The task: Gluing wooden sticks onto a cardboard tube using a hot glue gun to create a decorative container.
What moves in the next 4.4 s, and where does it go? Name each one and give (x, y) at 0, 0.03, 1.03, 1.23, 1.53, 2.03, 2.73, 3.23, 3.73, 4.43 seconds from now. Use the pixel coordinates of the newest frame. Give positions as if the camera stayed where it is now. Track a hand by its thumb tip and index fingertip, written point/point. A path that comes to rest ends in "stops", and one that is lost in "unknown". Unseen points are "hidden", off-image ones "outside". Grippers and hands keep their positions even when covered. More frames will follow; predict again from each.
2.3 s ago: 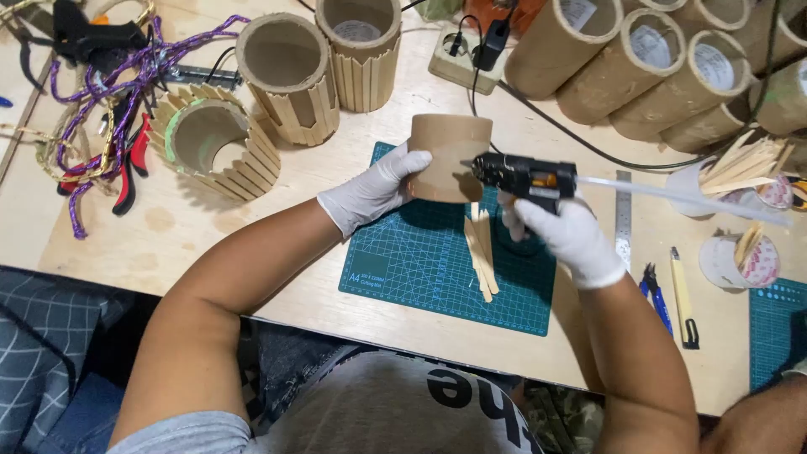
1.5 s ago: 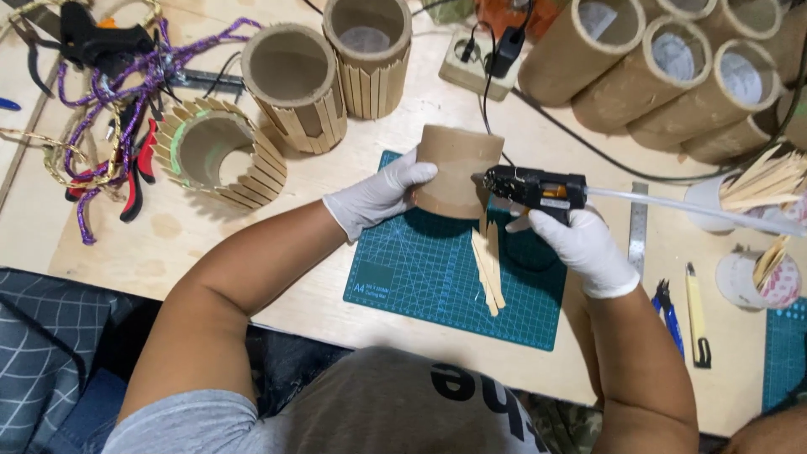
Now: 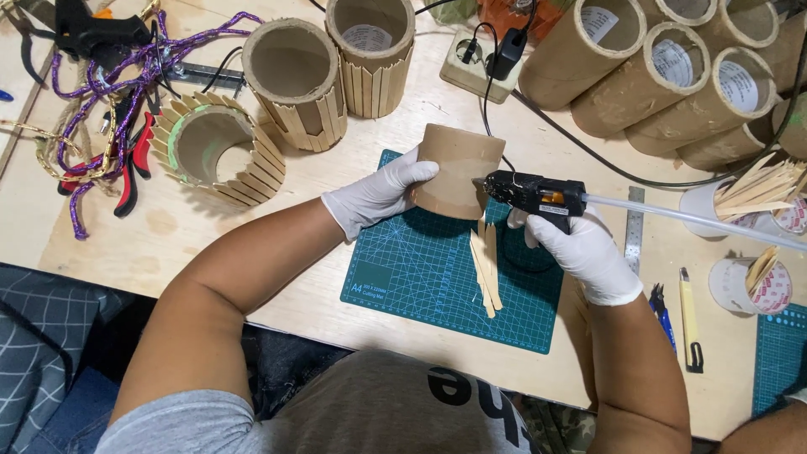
black hot glue gun with long glue stick: (537, 197) (537, 197) (531, 195) (532, 197) (531, 197) (530, 199) (643, 86) (662, 39) stops
pointed wooden stick: hidden hidden hidden hidden hidden hidden hidden hidden (489, 262) (508, 193)
right hand: (516, 213)/(514, 216) (515, 212)/(513, 214) (518, 216)/(514, 212) (519, 216)/(516, 212) (519, 217)/(517, 208) (516, 212)/(515, 221) (646, 125)/(650, 89) (656, 67)/(666, 74) (473, 247)/(473, 238) (524, 156)/(541, 132)

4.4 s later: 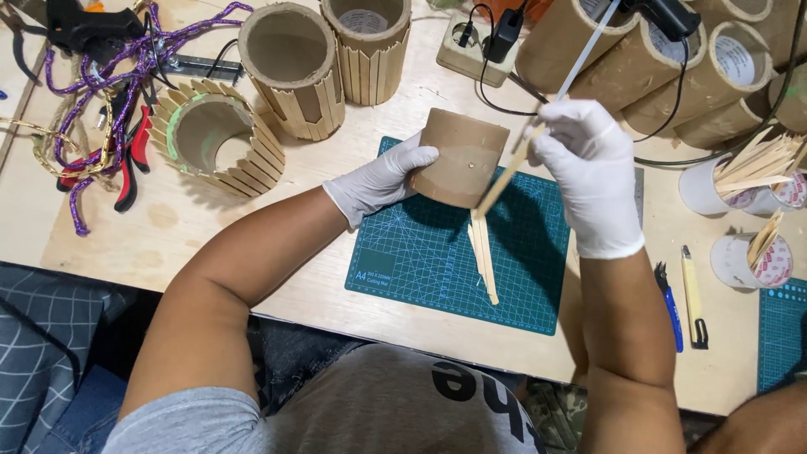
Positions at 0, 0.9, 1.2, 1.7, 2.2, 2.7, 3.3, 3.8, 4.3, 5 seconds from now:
pointed wooden stick: (509, 173) (480, 158) (478, 157) (477, 157) (476, 160) (475, 159) (475, 159) (476, 155) (473, 153) (470, 151)
right hand: (524, 135)/(541, 109) (494, 119)/(503, 93) (495, 121)/(503, 93) (491, 113)/(500, 89) (486, 112)/(497, 88) (486, 116)/(495, 90) (489, 111)/(495, 85) (492, 108)/(501, 73) (466, 189)/(487, 133) (463, 188)/(478, 135)

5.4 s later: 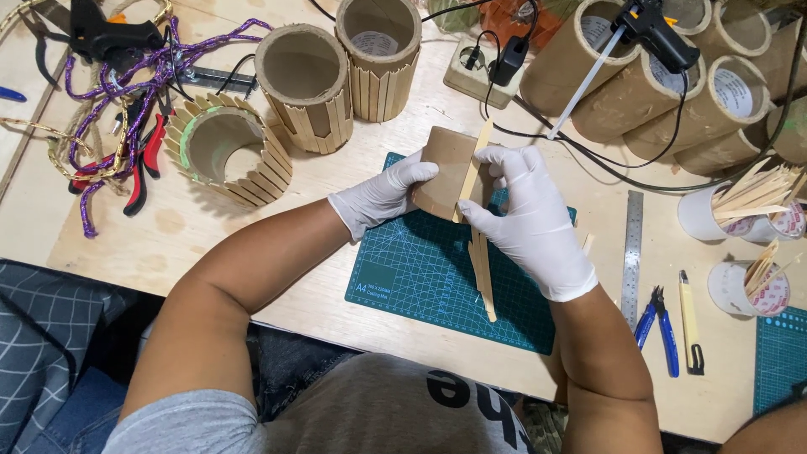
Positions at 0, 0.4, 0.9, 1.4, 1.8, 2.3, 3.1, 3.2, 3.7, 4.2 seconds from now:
black hot glue gun with long glue stick: (653, 33) (653, 33) (653, 33) (653, 33) (653, 33) (653, 33) (654, 45) (641, 73) (555, 207) (542, 217)
left hand: (439, 172)/(453, 140) (438, 172)/(453, 141) (436, 173)/(452, 138) (435, 172)/(451, 138) (436, 170)/(451, 138) (448, 172)/(465, 138) (443, 179)/(464, 125) (443, 180)/(461, 122) (463, 194)/(467, 119) (460, 186)/(465, 117)
right hand: (463, 205)/(482, 155) (463, 208)/(481, 156) (473, 212)/(479, 158) (465, 206)/(478, 159) (463, 205)/(477, 158) (531, 170)/(528, 136) (664, 89)/(677, 34) (648, 116)/(637, 70) (528, 233)/(523, 196) (525, 229)/(516, 210)

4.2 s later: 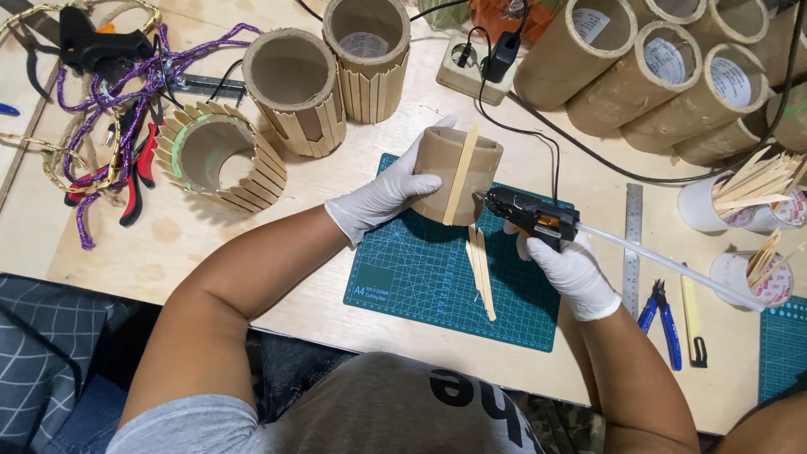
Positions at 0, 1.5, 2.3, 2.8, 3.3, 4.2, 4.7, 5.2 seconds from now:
black hot glue gun with long glue stick: (533, 216) (530, 217) (530, 217) (531, 218) (531, 218) (530, 218) (529, 219) (521, 233)
right hand: (519, 228)/(509, 208) (512, 230)/(508, 229) (511, 230)/(506, 230) (513, 231)/(504, 230) (511, 227)/(509, 230) (515, 231)/(515, 241) (514, 231)/(514, 241) (531, 255)/(527, 227)

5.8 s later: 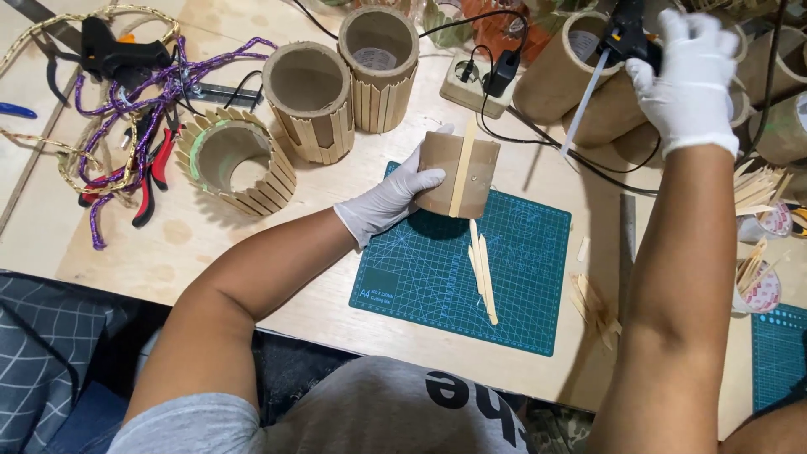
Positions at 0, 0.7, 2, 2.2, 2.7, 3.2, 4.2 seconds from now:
black hot glue gun with long glue stick: (629, 35) (635, 56) stops
pointed wooden stick: (463, 166) (467, 171) (466, 181) stops
pointed wooden stick: hidden (481, 269) (483, 188) (481, 190) stops
left hand: (441, 173)/(452, 129) (455, 179)/(451, 127) (453, 194)/(461, 130) stops
right hand: (635, 67)/(665, 16) (478, 268)/(478, 237) (486, 160)/(498, 131) (484, 163)/(495, 133) (481, 164)/(489, 136) stops

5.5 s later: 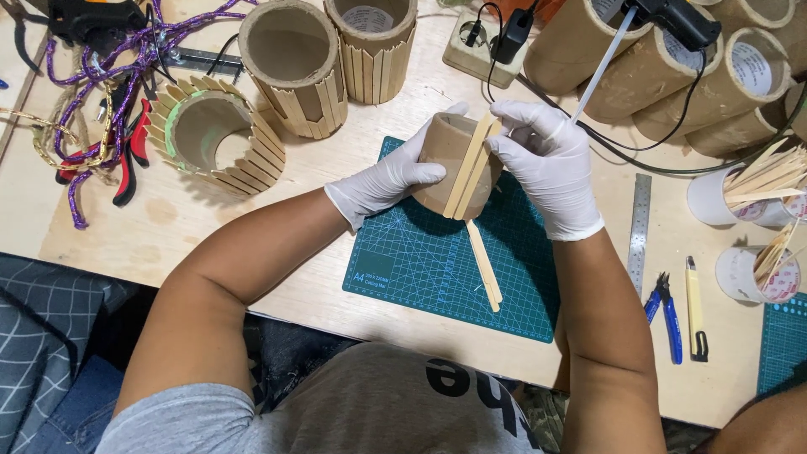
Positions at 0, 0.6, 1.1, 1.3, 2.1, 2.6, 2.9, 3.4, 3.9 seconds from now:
short cardboard tube: (459, 165) (458, 165) (461, 166) (458, 165) (468, 162) (462, 153) (461, 148) (455, 140) (457, 143)
black hot glue gun with long glue stick: (672, 14) (672, 14) (672, 14) (672, 14) outside outside (568, 166) (506, 213) (485, 231)
pointed wooden stick: (465, 165) (464, 164) (465, 165) (459, 164) (459, 156) (457, 153) (457, 148) (454, 148) (457, 159)
pointed wooden stick: (477, 170) (476, 169) (476, 169) (471, 167) (472, 159) (469, 156) (469, 152) (465, 151) (467, 163)
left hand: (453, 181)/(465, 106) (453, 180)/(465, 107) (439, 170)/(465, 109) (446, 177)/(468, 99) (445, 161)/(473, 115) (443, 159)/(461, 104) (459, 157)/(455, 93) (460, 157)/(445, 77) (447, 159)/(445, 80)
right hand: (483, 139)/(495, 107) (480, 138)/(492, 108) (516, 123)/(514, 92) (516, 153)/(498, 129) (669, 41)/outside (679, 61)/outside (556, 180)/(553, 152) (492, 234)/(485, 200) (484, 251)/(463, 219)

